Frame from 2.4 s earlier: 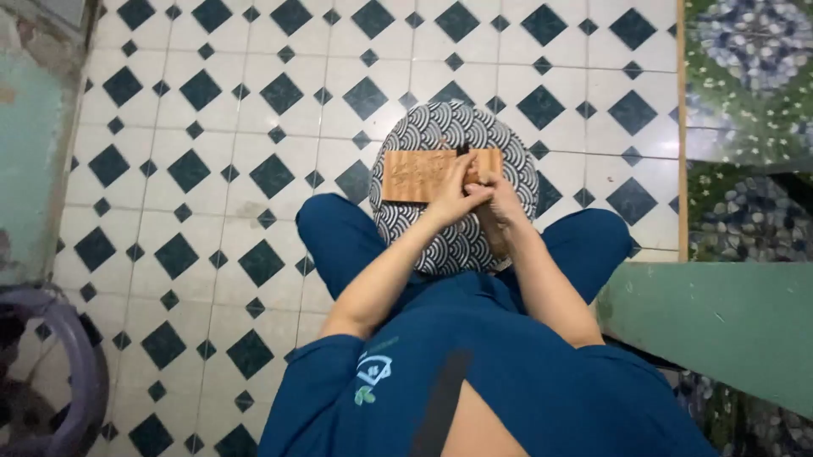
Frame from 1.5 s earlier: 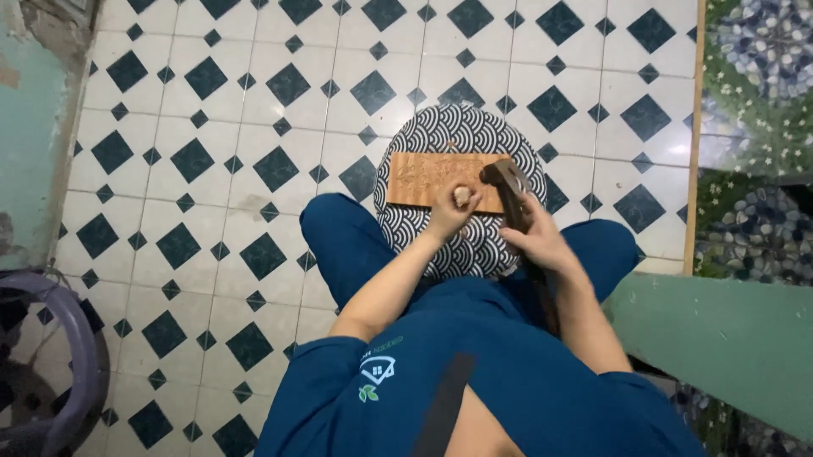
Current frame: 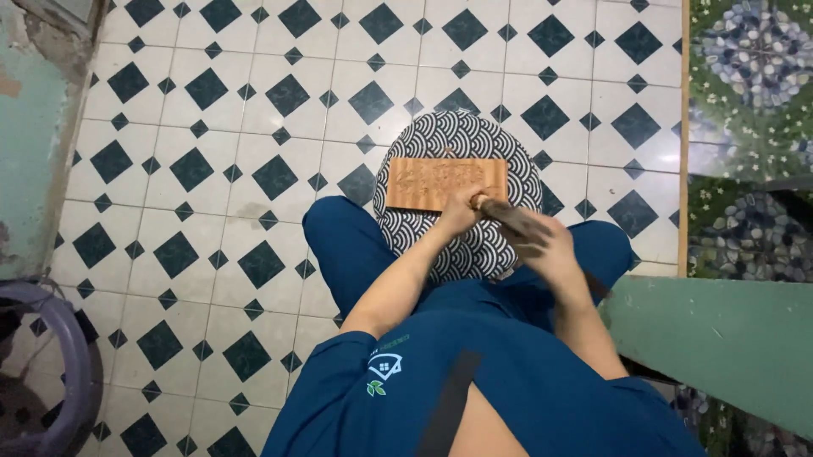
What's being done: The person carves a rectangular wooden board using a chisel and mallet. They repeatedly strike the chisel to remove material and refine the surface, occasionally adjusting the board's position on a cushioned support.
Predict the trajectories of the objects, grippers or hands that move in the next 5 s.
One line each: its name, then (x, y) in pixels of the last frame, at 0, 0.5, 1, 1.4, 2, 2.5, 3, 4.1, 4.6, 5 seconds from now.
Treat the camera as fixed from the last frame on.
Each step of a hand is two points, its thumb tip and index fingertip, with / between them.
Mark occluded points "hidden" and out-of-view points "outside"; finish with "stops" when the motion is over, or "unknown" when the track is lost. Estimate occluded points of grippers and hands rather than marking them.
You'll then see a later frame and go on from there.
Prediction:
claw hammer: (531, 237) (530, 246) (535, 220) (542, 204) (525, 213) (539, 203) (542, 210) (567, 212) (558, 201) (555, 200)
left hand: (493, 207)/(490, 200) (493, 203)/(486, 200) (491, 204)/(477, 202) (500, 206)/(490, 203) (493, 202)/(487, 200) (492, 199)/(487, 191) (499, 189)/(492, 187) (493, 187)/(488, 178) (502, 192)/(499, 186) (503, 195)/(497, 194)
right hand: (500, 226)/(508, 228) (530, 228)/(538, 223) (507, 219)/(511, 182) (515, 187)/(529, 167) (489, 203)/(495, 185) (506, 201)/(500, 185) (513, 209)/(507, 195) (562, 187)/(554, 169) (541, 204)/(535, 197) (519, 212)/(518, 203)

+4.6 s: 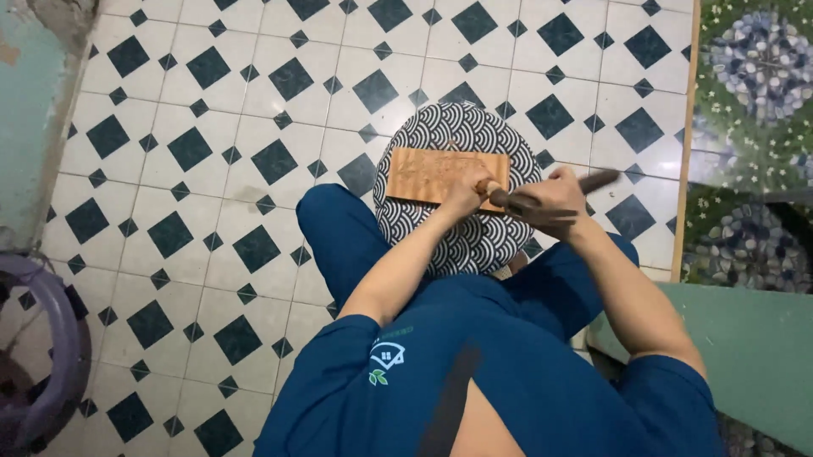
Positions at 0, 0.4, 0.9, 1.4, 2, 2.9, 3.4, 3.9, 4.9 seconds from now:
claw hammer: (553, 199) (550, 199) (561, 204) (543, 196) (540, 200) (535, 212) (540, 208) (532, 205) (548, 211)
right hand: (536, 201)/(531, 194) (514, 208)/(513, 199) (530, 211)/(530, 198) (511, 198)/(518, 188) (512, 203)/(514, 189) (511, 200)/(523, 190) (512, 204)/(523, 194) (534, 186)/(512, 181) (509, 201)/(520, 194)

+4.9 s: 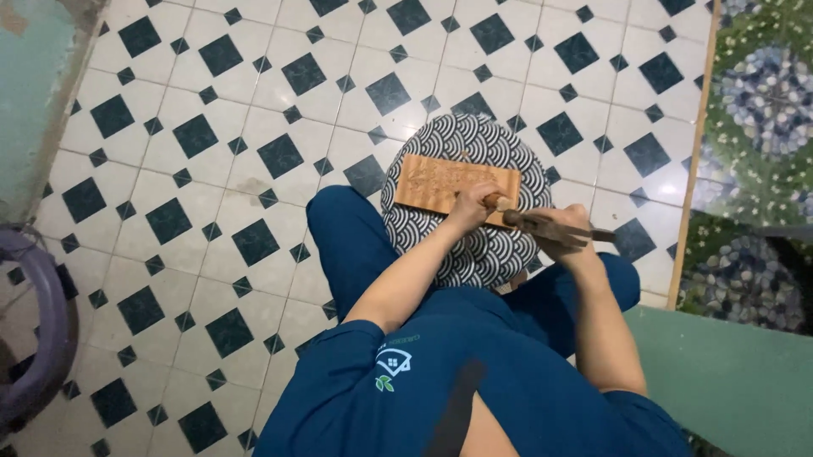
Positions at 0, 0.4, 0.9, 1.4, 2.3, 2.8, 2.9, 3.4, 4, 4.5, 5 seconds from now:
claw hammer: (560, 230) (564, 234) (560, 238) (545, 204) (540, 200) (546, 202) (547, 210) (513, 188) (494, 176) (497, 172) (492, 176)
wooden-handled chisel: (494, 201) (497, 203) (497, 217) (466, 169) (472, 171) (467, 167) (465, 176) (466, 179) (460, 190) (464, 182) (458, 192)
left hand: (504, 202)/(508, 196) (507, 204)/(511, 197) (507, 214)/(509, 195) (476, 185)/(479, 168) (465, 184)/(486, 177) (466, 181)/(482, 173) (462, 186)/(480, 173) (477, 197)/(480, 190) (533, 226)/(530, 195) (570, 267)/(586, 220) (553, 338)/(626, 275)
right hand: (522, 217)/(533, 210) (525, 225)/(534, 216) (525, 228)/(530, 217) (516, 204)/(518, 193) (504, 191)/(511, 178) (541, 174)/(531, 161) (557, 165)/(503, 179) (475, 179)/(485, 177) (458, 188)/(473, 181) (461, 189)/(475, 177) (458, 191)/(466, 185)

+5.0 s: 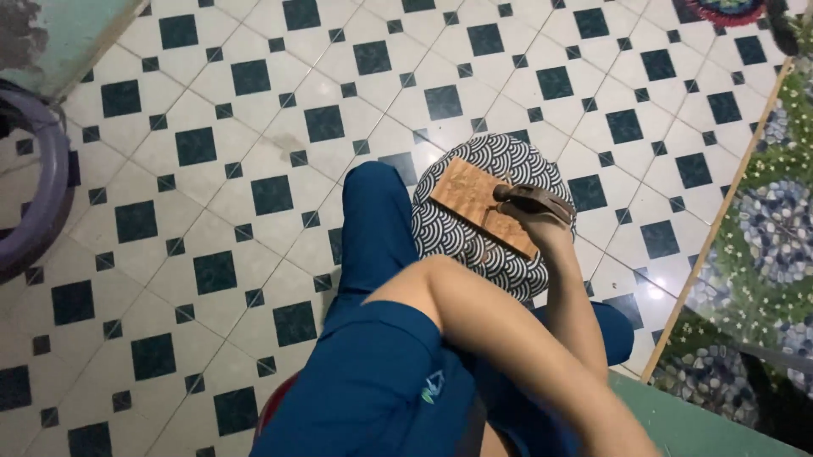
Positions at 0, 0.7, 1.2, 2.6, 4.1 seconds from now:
claw hammer: (536, 203) (537, 216) (581, 260) (578, 282) (571, 235)
wooden-handled chisel: (499, 207) (496, 212) (524, 230) (514, 232) (506, 206)
left hand: (574, 356)/(659, 320) (515, 231)/(516, 216) (537, 236)/(526, 230) (524, 236)/(533, 232) (518, 216)/(520, 196)
right hand: (500, 206)/(508, 204) (501, 210)/(520, 215) (552, 238)/(564, 242) (564, 258)/(576, 265) (549, 211)/(551, 222)

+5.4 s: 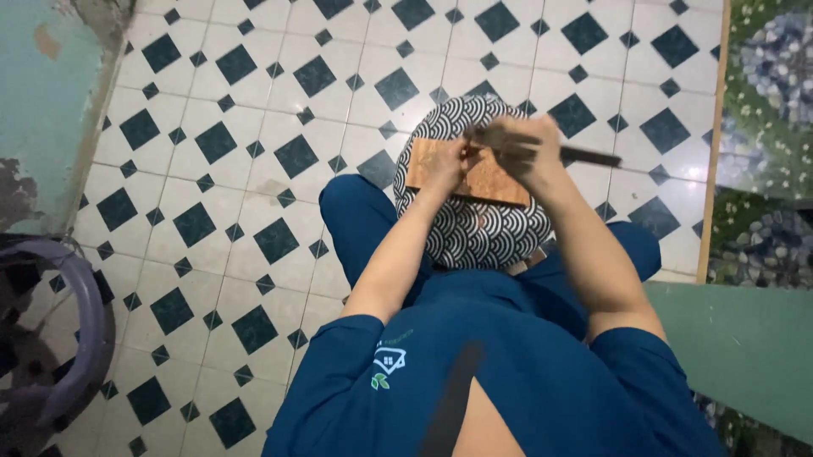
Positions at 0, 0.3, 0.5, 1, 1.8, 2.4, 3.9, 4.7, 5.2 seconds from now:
claw hammer: (533, 149) (586, 157) (630, 200) (660, 222) (672, 223) (684, 233) (678, 235) (671, 234) (662, 219)
wooden-handled chisel: (467, 150) (417, 142) (383, 150) (426, 142) (445, 155) (548, 236) (474, 135) (470, 183) (470, 135)
rectangular carved wooden board: (469, 171) (469, 171) (469, 171) (474, 167) (490, 175) (489, 176) (489, 176) (480, 181) (476, 184)
left hand: (484, 157)/(478, 148) (430, 135)/(426, 144) (400, 141)/(393, 137) (442, 164)/(420, 136) (460, 176)/(446, 145) (535, 250)/(541, 230) (475, 158)/(481, 141) (457, 209)/(482, 162) (477, 148)/(464, 146)
right hand: (531, 133)/(534, 127) (568, 141)/(561, 140) (627, 170)/(605, 169) (624, 218)/(634, 209) (647, 203)/(648, 206) (667, 224)/(681, 226) (654, 216)/(661, 217) (646, 211)/(652, 213) (638, 199)/(638, 198)

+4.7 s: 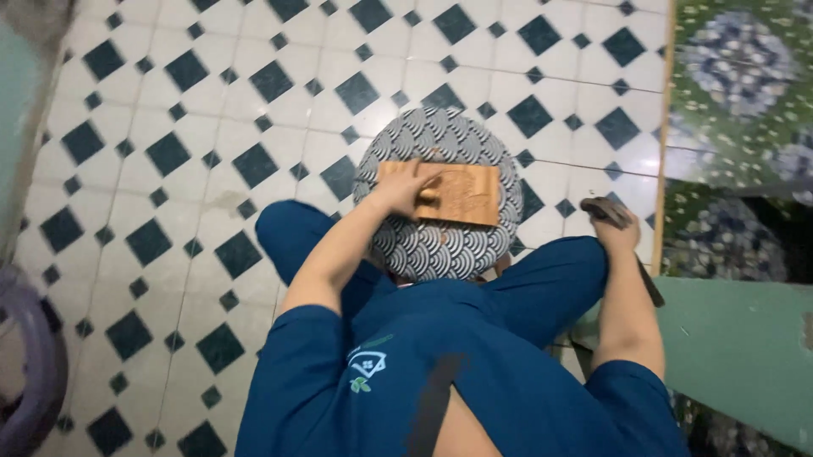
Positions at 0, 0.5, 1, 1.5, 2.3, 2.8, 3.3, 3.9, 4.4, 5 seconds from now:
claw hammer: (620, 235) (611, 221) (538, 190) (510, 187) (510, 200) (508, 195) (515, 196) (500, 192) (522, 204) (512, 202)
wooden-handled chisel: (428, 194) (423, 149) (451, 183) (449, 180) (452, 175) (453, 175) (445, 172) (446, 171) (445, 176) (447, 187)
left hand: (416, 221)/(438, 173) (431, 161)/(417, 160) (467, 185)/(458, 184) (461, 179)/(460, 161) (458, 178)/(466, 170) (456, 175)/(462, 172) (456, 176)/(456, 155) (462, 185)/(453, 174) (456, 190)/(454, 167) (464, 194)/(452, 189)
right hand: (597, 214)/(603, 215) (588, 203)/(588, 203) (504, 178)/(507, 175) (479, 173)/(477, 169) (472, 187)/(475, 182) (468, 178)/(482, 190) (469, 190)/(484, 185) (460, 177)/(471, 182) (474, 195)/(491, 197) (490, 170)/(507, 173)

